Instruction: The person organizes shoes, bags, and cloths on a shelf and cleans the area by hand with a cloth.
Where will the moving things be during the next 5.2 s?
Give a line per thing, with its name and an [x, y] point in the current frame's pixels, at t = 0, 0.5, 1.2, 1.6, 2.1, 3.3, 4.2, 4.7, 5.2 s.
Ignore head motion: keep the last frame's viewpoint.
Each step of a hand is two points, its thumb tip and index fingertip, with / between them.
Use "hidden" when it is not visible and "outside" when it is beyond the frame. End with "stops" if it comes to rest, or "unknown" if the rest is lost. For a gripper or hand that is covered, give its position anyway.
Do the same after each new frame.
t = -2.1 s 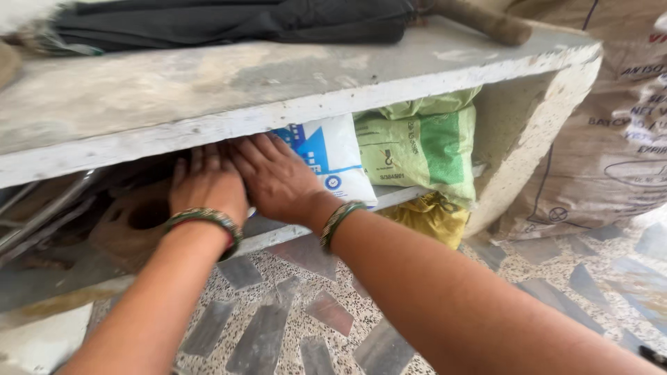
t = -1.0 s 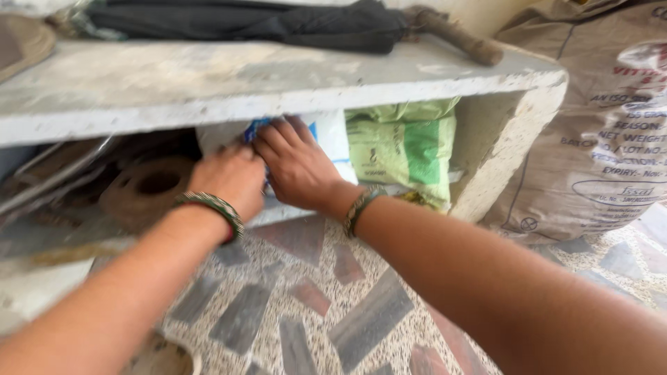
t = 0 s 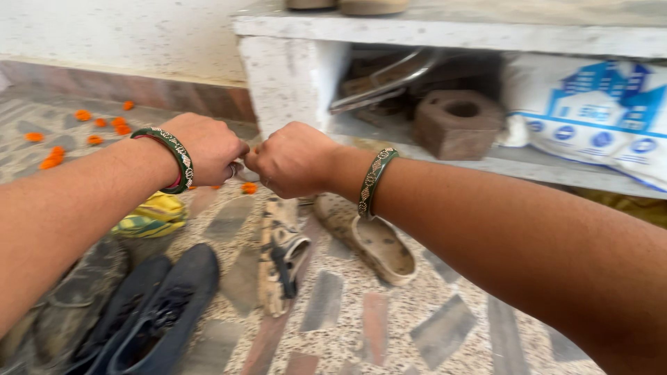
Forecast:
yellow sack with green print: [151, 215] [145, 200] [163, 209] [212, 196] [305, 152] [548, 150] [582, 117] [525, 112] [525, 105]
left hand: [228, 169]/[229, 165] [163, 232]/[164, 218] [180, 210]/[180, 205] [234, 164]/[237, 148] [291, 87]/[273, 76] [489, 80]/[430, 105] [486, 127]/[467, 114] [448, 115]/[428, 105] [486, 154]/[481, 111]
right hand: [265, 179]/[262, 168] [215, 211]/[207, 196] [221, 221]/[213, 210] [238, 214]/[254, 152] [277, 201]/[325, 91] [537, 146]/[555, 81] [569, 142]/[539, 124] [528, 128]/[487, 109] [505, 117]/[474, 92]

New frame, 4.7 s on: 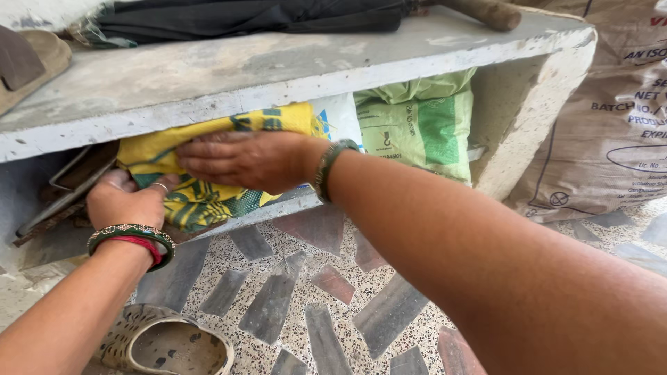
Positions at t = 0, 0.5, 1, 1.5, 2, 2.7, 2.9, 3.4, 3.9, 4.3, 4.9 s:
yellow sack with green print: [214, 167] [212, 160] [223, 155] [230, 150] [223, 143] [192, 164] [196, 161] [180, 156] [203, 156] [195, 143] [184, 144]
left hand: [170, 180]/[145, 177] [227, 203]/[200, 165] [217, 188]/[216, 140] [217, 154]/[219, 129] [214, 153]/[208, 105] [262, 172]/[248, 118] [262, 170]/[253, 117] [256, 169]/[248, 115] [175, 199]/[177, 154] [178, 167]/[186, 146] [171, 188]/[168, 145]
right hand: [240, 171]/[189, 170] [222, 164]/[181, 150] [271, 167]/[236, 136] [254, 153]/[239, 118] [251, 147]/[237, 119] [278, 146]/[273, 119] [280, 144]/[276, 118] [249, 164]/[264, 107] [235, 184]/[204, 154] [225, 156]/[205, 131] [203, 176]/[193, 135]

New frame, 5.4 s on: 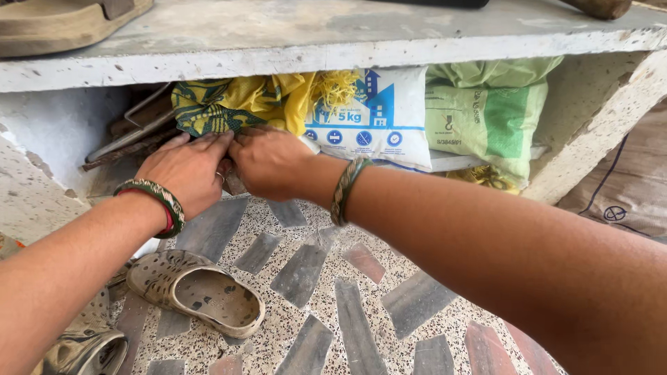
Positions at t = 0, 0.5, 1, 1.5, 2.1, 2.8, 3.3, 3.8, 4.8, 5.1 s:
beige clog without strap: [196, 292] [196, 292] [196, 292] [196, 292] [196, 292] outside [130, 368] [116, 338] [34, 302] [41, 301]
beige clog with dark strap: [81, 339] [81, 339] [81, 339] [81, 339] outside outside stops
left hand: [217, 170]/[226, 128] [222, 157]/[231, 126] [200, 213]/[203, 195] [144, 284]/[152, 279] [95, 349]/[110, 333] [95, 367]/[91, 344] [148, 340]/[139, 334] [115, 308]/[116, 309] [51, 312]/[8, 283] [46, 316]/[10, 292]
right hand: [233, 167]/[235, 147] [240, 187]/[243, 141] [239, 216]/[230, 201] [212, 289]/[196, 278] [152, 334]/[167, 298] [125, 352]/[143, 312] [146, 337]/[191, 284] [117, 301]/[158, 247] [104, 275]/[77, 246] [113, 271]/[93, 250]

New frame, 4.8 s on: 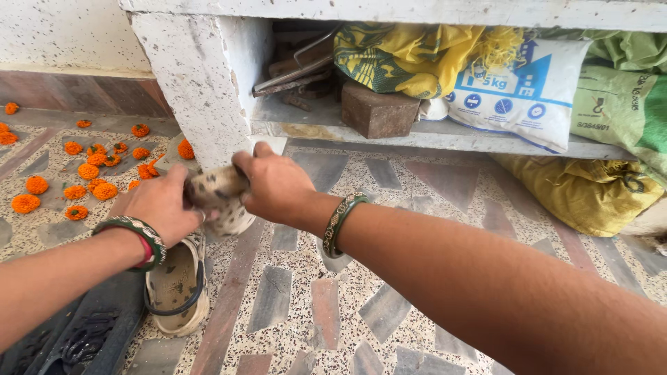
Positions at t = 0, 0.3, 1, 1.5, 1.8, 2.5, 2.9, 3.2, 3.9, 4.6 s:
beige clog without strap: [221, 198] [226, 199] [258, 181] [332, 238] [342, 234] [362, 223] [457, 201] [505, 197] [489, 191] [489, 191]
left hand: [208, 215]/[183, 183] [205, 217]/[185, 190] [242, 193]/[219, 164] [304, 212]/[296, 214] [309, 197]/[299, 204] [341, 252]/[328, 250] [428, 231]/[424, 221] [477, 222]/[491, 201] [430, 217]/[437, 208] [217, 247]/[223, 236]
right hand: [256, 195]/[241, 165] [261, 193]/[249, 172] [285, 182]/[278, 150] [328, 194]/[334, 177] [337, 253]/[340, 224] [378, 302]/[367, 271] [453, 263]/[447, 244] [498, 238]/[493, 219] [447, 227]/[446, 228] [250, 254]/[243, 245]

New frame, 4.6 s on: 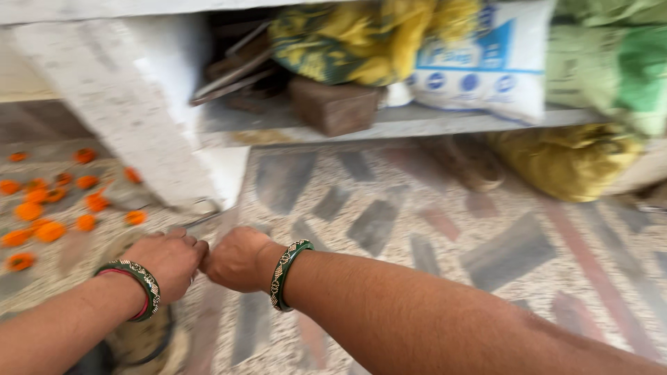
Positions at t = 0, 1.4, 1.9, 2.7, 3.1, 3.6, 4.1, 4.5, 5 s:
beige clog with dark strap: [141, 318] [211, 279] [226, 251] [230, 226] [217, 233] [212, 233] [211, 232] [222, 240] [228, 238]
left hand: [188, 270]/[194, 257] [195, 269]/[184, 245] [206, 263]/[215, 237] [212, 269]/[179, 239] [204, 250]/[183, 211] [195, 257]/[171, 208] [179, 255]/[176, 207] [174, 265]/[171, 232] [185, 256]/[177, 228]
right hand: [226, 271]/[218, 262] [202, 291]/[211, 207] [231, 213]/[274, 193] [224, 231]/[248, 194] [241, 231]/[236, 194] [247, 236]/[231, 201] [251, 242]/[233, 204] [253, 246]/[230, 207] [262, 244]/[253, 212]

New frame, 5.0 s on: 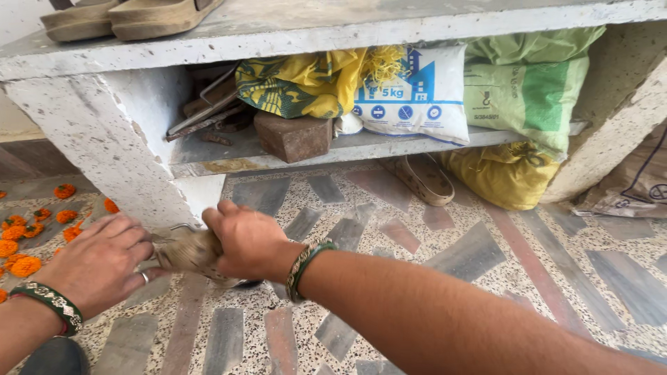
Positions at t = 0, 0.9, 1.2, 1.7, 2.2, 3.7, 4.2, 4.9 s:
beige clog with dark strap: [190, 252] [289, 237] [308, 220] [359, 231] [368, 215] [391, 179] stops
left hand: [155, 274]/[149, 248] [285, 263]/[270, 247] [294, 235]/[284, 227] [315, 221]/[310, 221] [359, 250]/[346, 252] [400, 208]/[391, 187] [397, 209]/[389, 198] [146, 232]/[138, 234]
right hand: [224, 257]/[216, 229] [309, 248]/[308, 222] [319, 268]/[321, 256] [348, 247]/[354, 227] [396, 284]/[386, 266] [413, 206]/[414, 189] [405, 205]/[404, 191] [169, 220]/[174, 225]

